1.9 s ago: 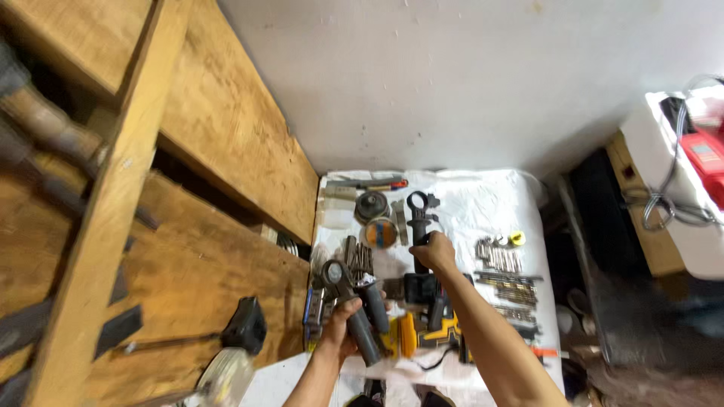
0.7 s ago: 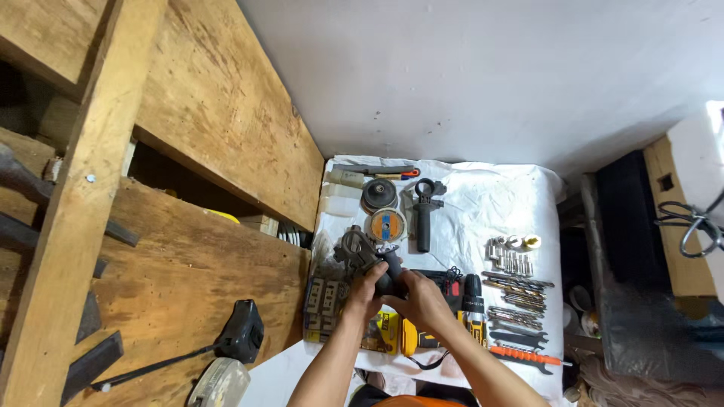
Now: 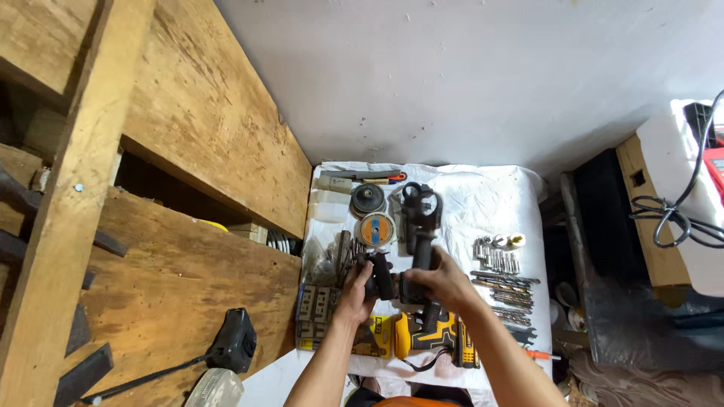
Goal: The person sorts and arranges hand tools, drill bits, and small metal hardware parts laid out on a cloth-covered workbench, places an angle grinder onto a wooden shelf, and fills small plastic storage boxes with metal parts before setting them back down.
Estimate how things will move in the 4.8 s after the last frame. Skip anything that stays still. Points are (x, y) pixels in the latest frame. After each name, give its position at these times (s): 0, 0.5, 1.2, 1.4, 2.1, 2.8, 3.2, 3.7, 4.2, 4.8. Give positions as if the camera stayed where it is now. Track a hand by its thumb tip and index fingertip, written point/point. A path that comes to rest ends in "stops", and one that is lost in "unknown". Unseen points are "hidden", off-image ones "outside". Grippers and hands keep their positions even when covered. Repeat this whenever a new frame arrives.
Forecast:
dark grey drill side handle with ring clamp: (424, 240) (431, 217) (416, 207) (415, 211) (404, 223) (404, 223) (404, 223) (413, 216) (424, 203) (419, 205)
short black grinder handle: (384, 277) (381, 280) (383, 281) (384, 284) (389, 264) (422, 228) (418, 225) (418, 243) stops
short dark grey grinder handle: (369, 275) (367, 283) (368, 284) (370, 286) (374, 269) (382, 246) (387, 235) (381, 245) (370, 254) (376, 253)
left hand: (367, 264)/(377, 257) (368, 266)/(376, 261) (368, 269)/(381, 265) (371, 271)/(381, 265) (374, 257)/(378, 252) (392, 244)/(390, 238) (399, 234)/(388, 227) (382, 244)/(378, 235) (370, 253)/(366, 243) (376, 254)/(375, 245)
right hand: (409, 270)/(419, 251) (421, 233)/(426, 230) (411, 227)/(423, 223) (414, 229)/(422, 225) (393, 284)/(398, 274) (420, 236)/(427, 246) (415, 240)/(423, 245) (411, 230)/(425, 228) (418, 217)/(424, 223) (419, 216)/(427, 217)

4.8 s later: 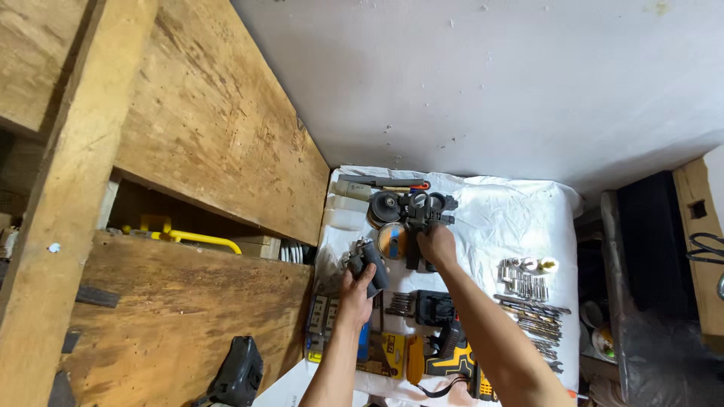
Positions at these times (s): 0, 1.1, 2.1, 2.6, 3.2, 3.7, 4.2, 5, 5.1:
dark grey drill side handle with ring clamp: (420, 222) (416, 240) stops
short black grinder handle: (414, 258) (405, 280) (417, 277) (410, 282) stops
short dark grey grinder handle: (372, 267) (360, 293) (414, 266) (404, 270) (408, 274) stops
left hand: (372, 267)/(372, 258) (363, 287)/(361, 283) (394, 308)/(395, 304) (392, 317)/(390, 312) (374, 346)/(392, 329) outside outside outside outside
right hand: (419, 232)/(426, 233) (429, 282)/(424, 274) (431, 283)/(428, 266) (422, 287)/(418, 263) (400, 393)/(393, 366) (315, 406)/(320, 391) outside outside outside

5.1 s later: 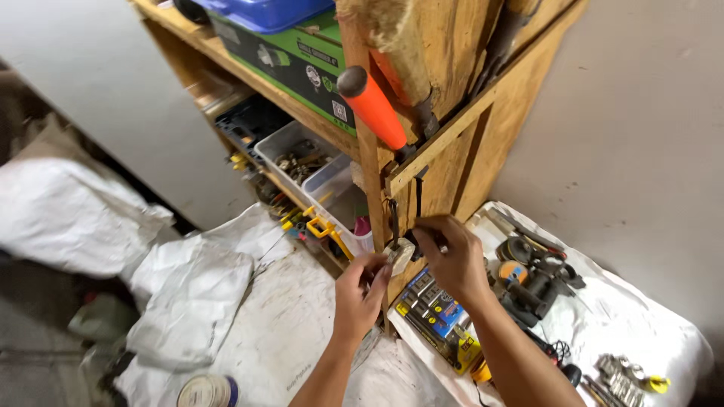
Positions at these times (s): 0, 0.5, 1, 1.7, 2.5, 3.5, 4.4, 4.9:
beige tape measure: (397, 257) (398, 252) (396, 253) (399, 256) (533, 313) (571, 301) (576, 318) (576, 318)
left hand: (388, 269)/(386, 261) (389, 245)/(383, 233) (391, 232)/(383, 230) (397, 238)/(388, 235) (544, 322)/(543, 299) (575, 284)/(575, 275) (584, 284)/(583, 274) (500, 281)/(493, 272)
right hand: (419, 233)/(421, 223) (399, 211)/(398, 207) (391, 212)/(392, 204) (404, 217)/(404, 214) (625, 303)/(613, 291) (608, 284)/(598, 270) (600, 272)/(597, 266) (508, 239)/(507, 228)

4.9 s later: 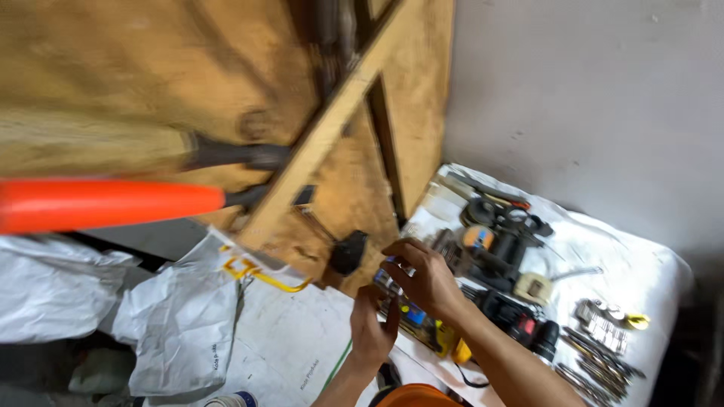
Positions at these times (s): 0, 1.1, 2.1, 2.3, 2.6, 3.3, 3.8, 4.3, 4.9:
black tape measure: (347, 252) (344, 260) (460, 298) (497, 298) (528, 281) (533, 253) (530, 252) (527, 250) (522, 247)
left hand: (394, 300)/(385, 293) (336, 287)/(331, 272) (454, 307)/(451, 286) (496, 295)/(499, 283) (536, 272)/(535, 266) (517, 245)/(516, 245) (523, 245)/(522, 243) (485, 256)/(484, 252) (285, 266)/(276, 262)
right hand: (387, 265)/(389, 250) (333, 220)/(334, 216) (520, 228)/(512, 230) (554, 243)/(542, 246) (554, 276)/(550, 254) (549, 236)/(546, 224) (547, 236)/(542, 226) (533, 226)/(530, 218) (286, 212)/(286, 191)

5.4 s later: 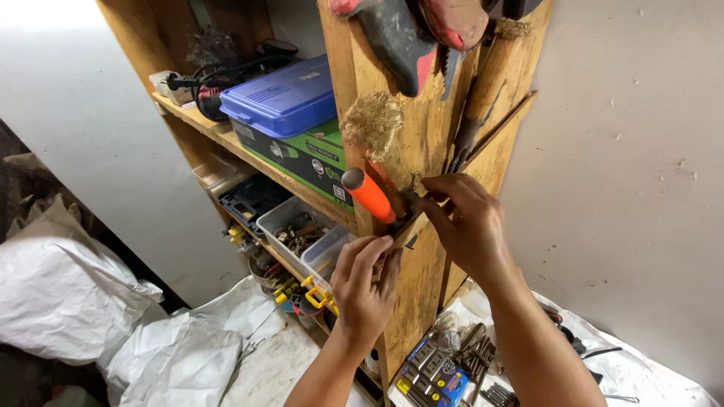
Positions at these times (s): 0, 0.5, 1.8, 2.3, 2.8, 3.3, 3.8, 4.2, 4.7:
chisel with frayed wooden handle: (402, 187) (399, 188) (651, 236) (713, 352) (685, 285) (641, 266) (642, 268) (705, 314) (705, 314)
left hand: (397, 251)/(385, 241) (396, 237)/(396, 218) (553, 326)/(541, 291) (605, 363)/(594, 351) (607, 316)/(601, 314) (643, 300)/(635, 298) (661, 305)/(654, 303) (666, 303)/(661, 300) (629, 300)/(618, 289)
right hand: (420, 202)/(426, 182) (402, 204)/(409, 190) (617, 263)/(629, 264) (686, 357)/(683, 363) (682, 299)/(684, 293) (652, 273)/(652, 272) (650, 277)/(648, 273) (660, 272)/(656, 261) (645, 283)/(641, 270)

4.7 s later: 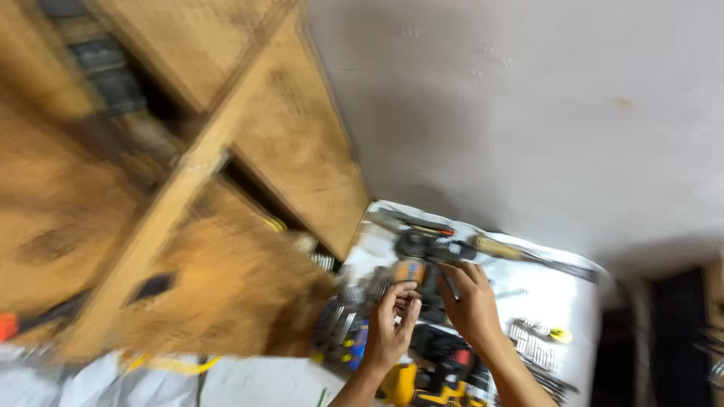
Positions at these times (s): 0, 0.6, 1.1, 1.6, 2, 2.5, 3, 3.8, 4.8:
chisel with orange handle: (14, 326) (14, 326) outside outside (137, 302) (449, 273) (476, 245) (479, 237) hidden
left hand: (418, 301)/(414, 285) (42, 347)/outside (6, 319)/outside outside (187, 365)/(140, 354) (414, 315)/(414, 295) (449, 278)/(449, 262) (454, 269)/(451, 253) (124, 150)/(87, 117)
right hand: (440, 281)/(440, 265) (7, 313)/outside outside outside (142, 338)/(121, 314) (456, 282)/(455, 274) (482, 253)/(485, 249) (484, 243)/(483, 236) (146, 81)/(159, 58)

